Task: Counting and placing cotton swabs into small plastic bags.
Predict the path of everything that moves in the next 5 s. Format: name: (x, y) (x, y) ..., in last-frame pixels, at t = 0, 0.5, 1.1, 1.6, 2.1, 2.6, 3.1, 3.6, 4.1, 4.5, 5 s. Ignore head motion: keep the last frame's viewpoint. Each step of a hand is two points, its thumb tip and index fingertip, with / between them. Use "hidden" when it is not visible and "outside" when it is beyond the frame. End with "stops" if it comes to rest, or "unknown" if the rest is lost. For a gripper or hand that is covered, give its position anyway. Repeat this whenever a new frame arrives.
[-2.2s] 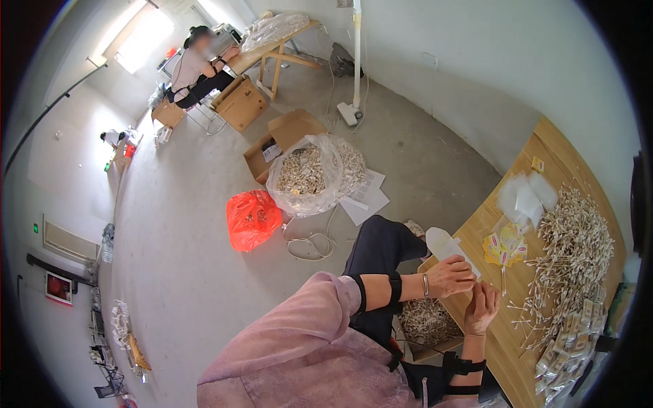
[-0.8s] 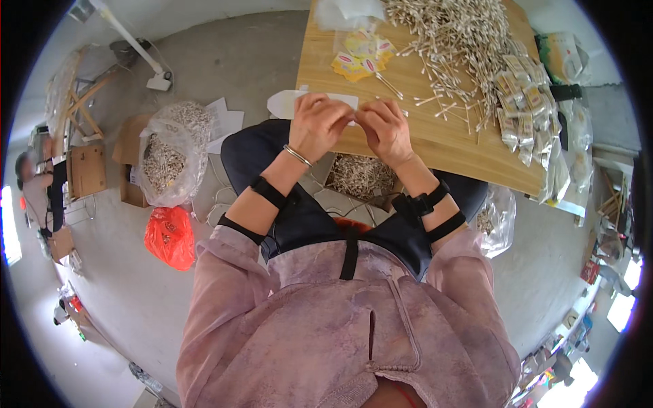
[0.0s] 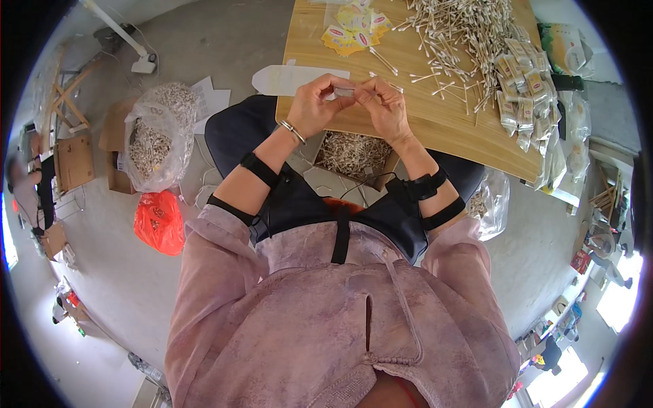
small clear bag of cotton swabs: (343, 93) (347, 96) (342, 95) (350, 93) (351, 92) (356, 94) (356, 93) (356, 97) (356, 102) (359, 100) (363, 106)
left hand: (351, 99)/(351, 88) (350, 102)/(351, 91) (351, 97)/(351, 95) (341, 90)/(350, 91) (350, 93)/(352, 83) (342, 95)/(350, 92) (344, 96)/(351, 91) (350, 85)/(352, 81) (352, 80)/(355, 78) (361, 80)/(361, 79) (358, 78)/(363, 77)
right hand: (355, 96)/(357, 97) (358, 105)/(358, 91) (355, 98)/(354, 96) (356, 93)/(356, 94) (360, 94)/(360, 85) (371, 98)/(364, 87) (372, 97)/(365, 86) (371, 91)/(372, 84) (371, 90)/(370, 86) (378, 87)/(376, 86) (371, 85)/(374, 86)

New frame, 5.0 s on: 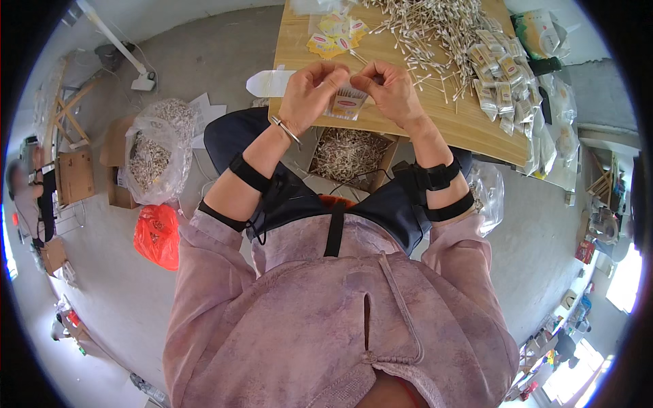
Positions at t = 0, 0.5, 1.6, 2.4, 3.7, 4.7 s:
left hand: (340, 75)/(345, 75) (342, 103)/(339, 99) (340, 101)/(343, 99) (338, 95)/(340, 90) (334, 100)/(338, 90) (335, 92)/(341, 91)
right hand: (353, 81)/(355, 83) (350, 103)/(351, 98) (348, 102)/(350, 101) (352, 97)/(351, 90) (352, 103)/(350, 89) (348, 93)/(345, 94)

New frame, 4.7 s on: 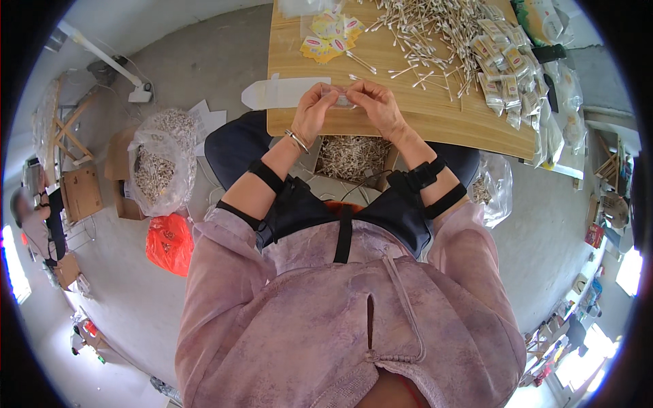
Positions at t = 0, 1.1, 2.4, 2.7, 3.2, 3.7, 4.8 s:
small clear bag of cotton swabs: (342, 98) (346, 94) (344, 100) (344, 100) hidden hidden (355, 110)
left hand: (334, 94)/(340, 92) (340, 92)/(341, 83) (335, 113)/(342, 104) (336, 113)/(342, 104) (334, 106)/(341, 97) (336, 112)/(343, 102) (369, 143)/(370, 111)
right hand: (348, 95)/(345, 96) (351, 92)/(349, 86) (360, 110)/(353, 98) (359, 111)/(353, 97) (356, 105)/(349, 90) (359, 109)/(352, 95) (355, 89)/(334, 97)

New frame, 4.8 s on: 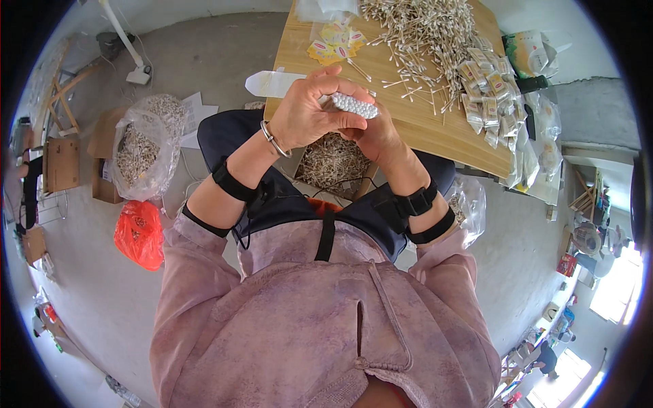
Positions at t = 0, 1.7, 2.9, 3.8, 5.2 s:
small clear bag of cotton swabs: (351, 105) (354, 76) (355, 73) (359, 85) (360, 63)
left hand: (362, 131)/(366, 104) (381, 84)/(365, 43) (383, 74)/(365, 45) (338, 51)/(341, 70) (371, 118)/(347, 36)
right hand: (352, 90)/(332, 95) (373, 58)/(330, 55) (399, 66)/(352, 54) (383, 62)/(369, 74) (370, 49)/(360, 53)

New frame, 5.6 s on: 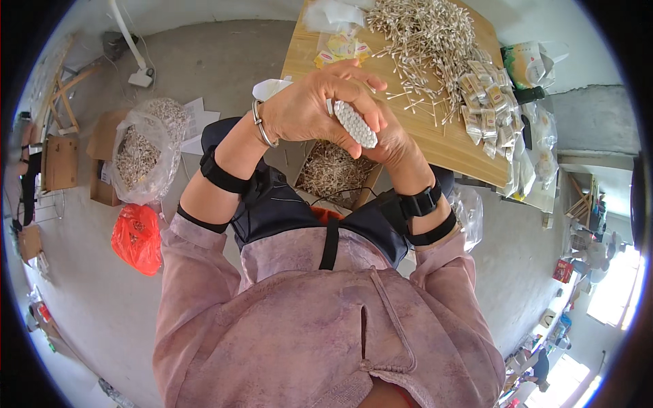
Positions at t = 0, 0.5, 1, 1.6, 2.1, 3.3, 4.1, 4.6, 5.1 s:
small clear bag of cotton swabs: (354, 123) (350, 130) (352, 131) (358, 129) (360, 127) (358, 73) (379, 78) (372, 83) (369, 80)
left hand: (356, 158)/(372, 129) (355, 165)/(368, 145) (349, 159)/(359, 140) (351, 150)/(363, 124) (359, 153)/(371, 129) (397, 87)/(374, 43) (407, 102)/(394, 47) (404, 90)/(395, 56) (401, 85)/(387, 51)
right hand: (346, 102)/(326, 93) (330, 136)/(320, 100) (328, 150)/(318, 111) (336, 100)/(322, 104) (335, 113)/(323, 102) (363, 77)/(360, 57) (416, 71)/(366, 62) (418, 66)/(371, 55) (411, 61)/(370, 66)

